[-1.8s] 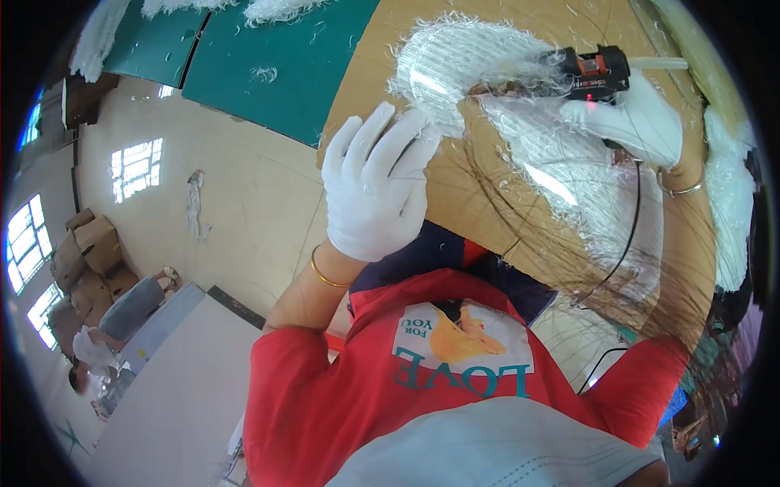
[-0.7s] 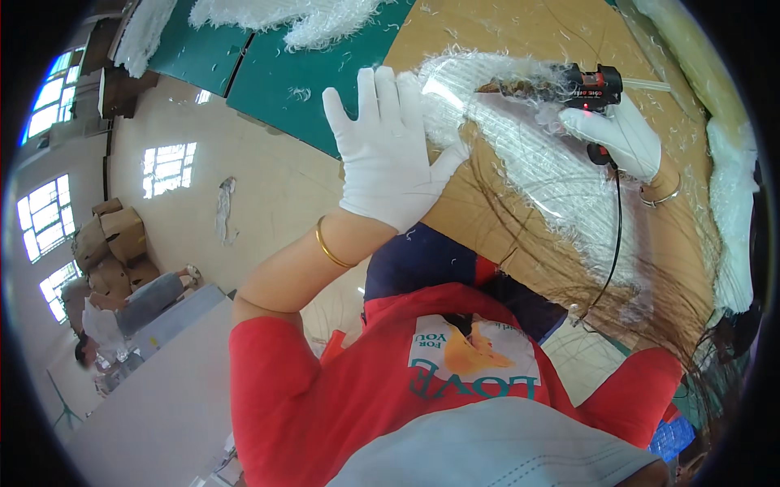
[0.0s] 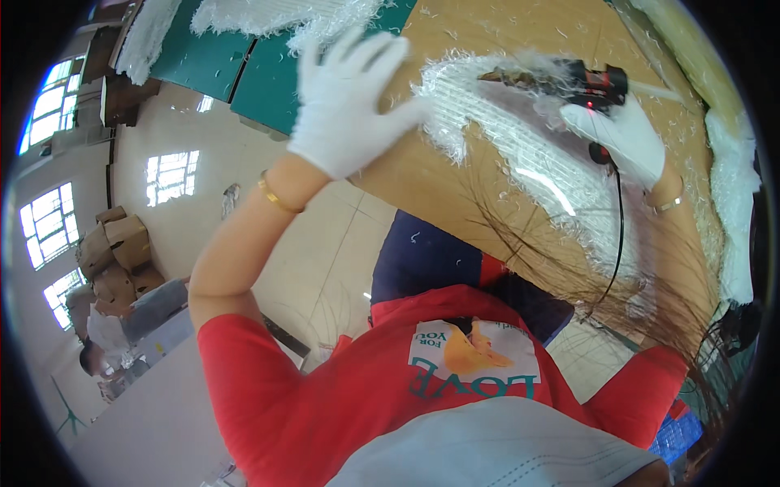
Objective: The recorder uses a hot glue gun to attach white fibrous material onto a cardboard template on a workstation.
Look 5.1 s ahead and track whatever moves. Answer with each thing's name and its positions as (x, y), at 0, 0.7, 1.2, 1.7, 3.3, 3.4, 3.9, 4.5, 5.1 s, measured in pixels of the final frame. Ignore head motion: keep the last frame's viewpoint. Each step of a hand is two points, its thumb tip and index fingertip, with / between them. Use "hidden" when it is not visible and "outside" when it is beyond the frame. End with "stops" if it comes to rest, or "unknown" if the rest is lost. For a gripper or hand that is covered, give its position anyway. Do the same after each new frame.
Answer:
black hot glue gun: (573, 83) (626, 166) (567, 140) (546, 138) (561, 125) (562, 132) (559, 128) (572, 142) (594, 134)
left hand: (415, 112)/(399, 53) (445, 103)/(451, 46) (411, 160)/(420, 97) (446, 194)/(444, 149) (450, 198)/(454, 153) (448, 198)/(453, 152) (446, 192)/(413, 101) (445, 188)/(413, 101) (467, 192)/(453, 148)
right hand: (562, 113)/(553, 100) (617, 183)/(597, 177) (531, 171)/(539, 162) (517, 170)/(525, 152) (531, 153)/(543, 154) (530, 156)/(541, 160) (533, 150)/(541, 149) (543, 164)/(552, 158) (568, 158)/(558, 153)

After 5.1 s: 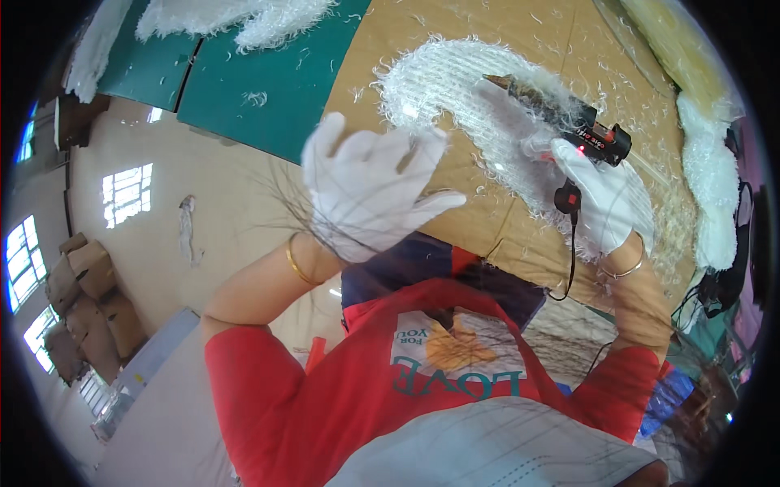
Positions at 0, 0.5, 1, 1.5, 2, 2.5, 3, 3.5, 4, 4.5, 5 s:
black hot glue gun: (574, 123) (578, 143) (583, 144) (581, 141) (577, 139) (581, 138) (583, 135) (581, 135) (576, 137) (580, 138) (585, 138)
left hand: (444, 188)/(428, 143) (436, 154)/(422, 137) (376, 104)/(373, 90) (400, 151)/(407, 122) (421, 168)/(441, 136) (414, 142)/(424, 106) (386, 143)/(398, 97) (422, 143)/(400, 136) (408, 139)/(406, 143) (406, 135)/(404, 132) (390, 133)/(396, 125)

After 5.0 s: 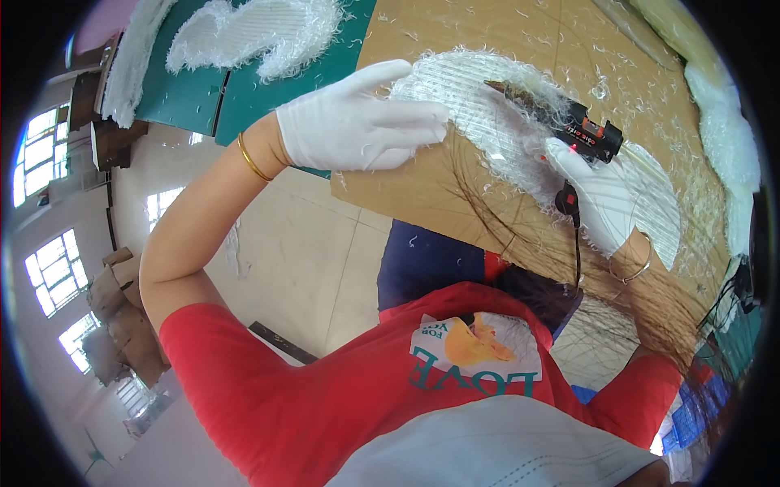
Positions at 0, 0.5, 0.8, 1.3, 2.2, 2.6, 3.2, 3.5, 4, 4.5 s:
black hot glue gun: (569, 122) (565, 123) (566, 119) (564, 117) (609, 106) (720, 162) (711, 264) stops
white furry mustache-shaped cutout: (542, 161) (542, 161) (542, 161) (542, 161) (542, 161) (575, 173) (567, 209) (517, 193) (539, 243) (554, 199)
left hand: (398, 144)/(403, 137) (388, 187)/(421, 144) (398, 200)/(417, 136) (416, 200)/(436, 148) (438, 90)/(415, 30) (434, 83)/(409, 82) (440, 89)/(441, 82) (449, 130)/(443, 109) (453, 145)/(444, 142) (439, 135)/(410, 90)
right hand: (545, 144)/(538, 146) (541, 149)/(534, 149) (542, 141)/(536, 148) (542, 141)/(537, 148) (579, 122)/(562, 130) (713, 156)/(726, 132) (566, 209)/(645, 161) (448, 163)/(669, 117) (479, 173)/(422, 63) (464, 110)/(416, 40)

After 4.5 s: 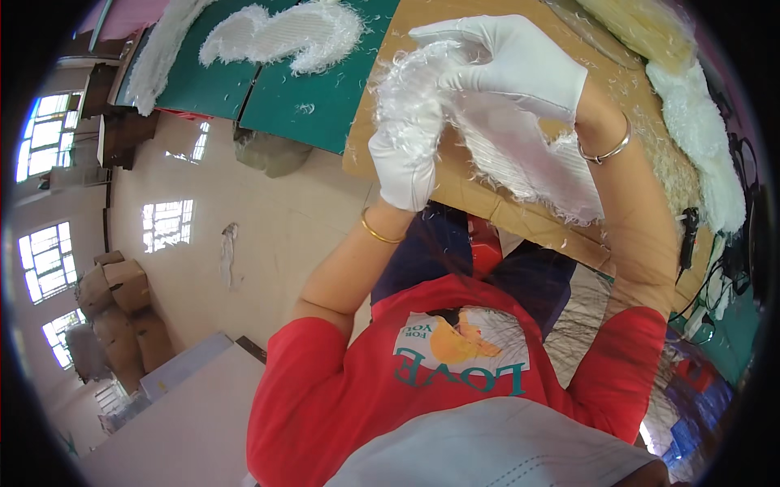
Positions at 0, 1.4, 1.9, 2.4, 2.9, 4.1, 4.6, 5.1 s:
black hot glue gun: (690, 223) (690, 223) (690, 227) (704, 237) (622, 196) (609, 183) (618, 193) (619, 204)
left hand: (433, 112)/(413, 80) (419, 173)/(431, 140) (500, 206)/(512, 182) (505, 203)/(517, 180) (563, 221)/(572, 188) (555, 210)/(560, 176) (551, 211)/(563, 177) (548, 209)/(564, 176)
right hand: (449, 81)/(418, 40) (646, 210)/(670, 197) (685, 239)/(694, 233) (694, 239)/(701, 243) (600, 212)/(600, 193) (589, 197)/(594, 199) (594, 206)/(595, 196) (592, 213)/(596, 206)

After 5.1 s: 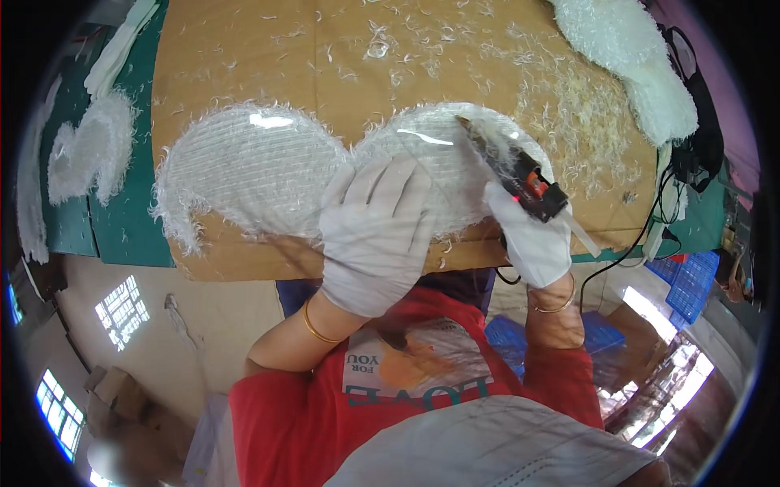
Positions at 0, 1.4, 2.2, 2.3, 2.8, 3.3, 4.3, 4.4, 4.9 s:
black hot glue gun: (518, 172) (537, 199) (522, 185) (521, 185) (527, 186) (539, 200) (556, 223) (559, 224) (570, 209)
left hand: (418, 217)/(424, 169) (409, 221)/(407, 164) (409, 220)/(414, 172) (408, 220)/(414, 172) (411, 219)/(411, 173) (405, 219)/(410, 170) (402, 214)/(412, 166) (403, 213)/(412, 164) (491, 243)/(503, 205)
right hand: (484, 192)/(490, 174) (500, 208)/(510, 200) (488, 198)/(504, 201) (486, 197)/(502, 198) (493, 198)/(503, 194) (507, 214)/(514, 195) (522, 230)/(530, 231) (525, 232)/(532, 231) (538, 223)/(545, 213)

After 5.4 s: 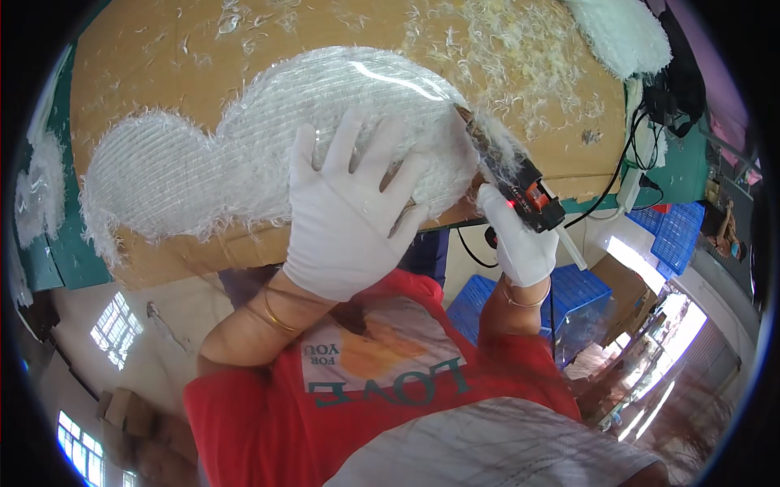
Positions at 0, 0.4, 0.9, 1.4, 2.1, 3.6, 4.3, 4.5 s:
black hot glue gun: (516, 174) (514, 179) (515, 186) (519, 181) (518, 189) (520, 223) (491, 236) (561, 207)
left hand: (412, 203)/(411, 159) (405, 202)/(415, 153) (407, 201)/(422, 148) (407, 198)/(418, 149) (408, 197)/(419, 148) (386, 200)/(417, 168) stops
right hand: (475, 192)/(484, 165) (478, 196)/(485, 185) (478, 206)/(487, 187) (483, 200)/(489, 182) (479, 213)/(490, 184) (484, 237)/(492, 206) (459, 264)/(468, 239) (528, 214)/(545, 166)

